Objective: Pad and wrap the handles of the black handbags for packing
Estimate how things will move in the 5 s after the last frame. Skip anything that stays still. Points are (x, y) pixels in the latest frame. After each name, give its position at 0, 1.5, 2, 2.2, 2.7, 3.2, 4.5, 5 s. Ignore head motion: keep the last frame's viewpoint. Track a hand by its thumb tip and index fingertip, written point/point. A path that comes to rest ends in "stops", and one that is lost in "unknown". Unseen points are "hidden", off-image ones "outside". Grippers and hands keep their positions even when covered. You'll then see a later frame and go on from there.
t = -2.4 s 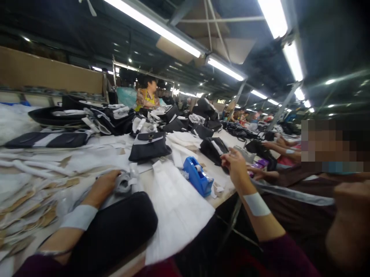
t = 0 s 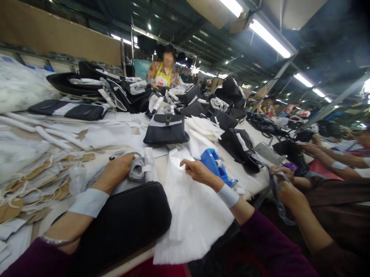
black handbag with wrapped handles: (124, 221) (135, 200) (144, 193) (145, 193) (139, 211) (129, 219) hidden (117, 226)
right hand: (190, 171)/(181, 167) (198, 183)/(197, 182) (201, 178)/(195, 160) (203, 180)/(194, 164) (204, 198)/(199, 192) (193, 208)/(188, 203) (198, 197)/(187, 206) unknown

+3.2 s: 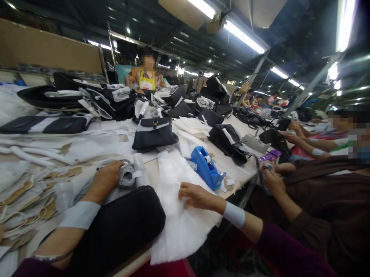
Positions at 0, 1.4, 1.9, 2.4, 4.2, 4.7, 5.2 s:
black handbag with wrapped handles: (120, 226) hidden (111, 234) (115, 228) (105, 229) (93, 249) (93, 249)
translucent wrapping strip: hidden hidden hidden hidden hidden (131, 270) (139, 275)
right hand: (186, 206)/(180, 201) (186, 194)/(176, 204) unknown

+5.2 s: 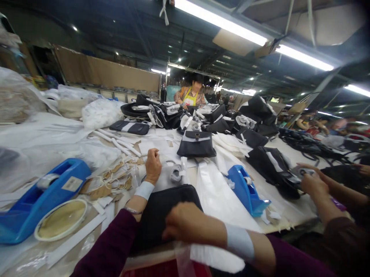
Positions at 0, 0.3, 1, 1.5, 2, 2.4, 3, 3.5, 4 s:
black handbag with wrapped handles: (165, 209) (165, 209) (165, 209) (165, 209) (165, 209) (167, 215) (167, 219) (167, 222) (165, 228)
translucent wrapping strip: (183, 258) (164, 157) (161, 157) (167, 200) (166, 206) (168, 208) (169, 211) (169, 205) (169, 208)
left hand: (157, 156)/(158, 152) (157, 156)/(158, 153) (165, 181)/(168, 181) (155, 181)/(163, 178) (162, 192)/(171, 191) (170, 199)/(170, 194) (173, 204)/(174, 200) (166, 219)/(176, 206) (166, 224)/(175, 214)
right hand: (163, 218)/(165, 219) (163, 162)/(162, 160) (161, 157)/(161, 163) (167, 203)/(161, 206) (170, 228)/(160, 216) (195, 190)/(195, 178) (187, 196)/(189, 177) (188, 258)/(176, 248) (188, 273)/(177, 266)

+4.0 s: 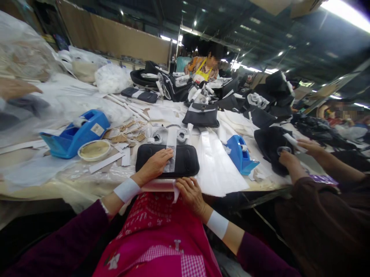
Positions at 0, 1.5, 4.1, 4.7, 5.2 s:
left hand: (169, 162)/(176, 157) (166, 163)/(175, 158) (172, 158)/(178, 149) (170, 160)/(175, 153) (171, 160)/(176, 152)
right hand: (182, 190)/(174, 186) (171, 147)/(168, 150) (257, 168)/(257, 170) (171, 142)/(172, 144) (169, 141)/(165, 139)

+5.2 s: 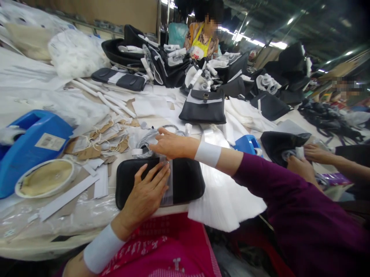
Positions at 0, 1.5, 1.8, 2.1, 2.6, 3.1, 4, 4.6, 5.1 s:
translucent wrapping strip: (168, 181) hidden hidden (167, 172) (167, 180) (166, 173) (165, 167) stops

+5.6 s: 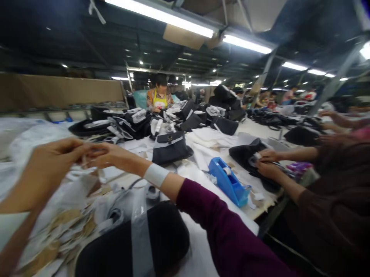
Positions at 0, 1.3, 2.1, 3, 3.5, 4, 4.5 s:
brown hang tag with string: (94, 183) (129, 178) (144, 156) (146, 176) (146, 173) (146, 173) (145, 167)
left hand: (98, 140)/(98, 147) (108, 146)/(106, 148) (141, 181)/(142, 182) (144, 185)/(146, 184) (142, 180)/(141, 183) (139, 174)/(133, 174) (135, 177)/(130, 173)

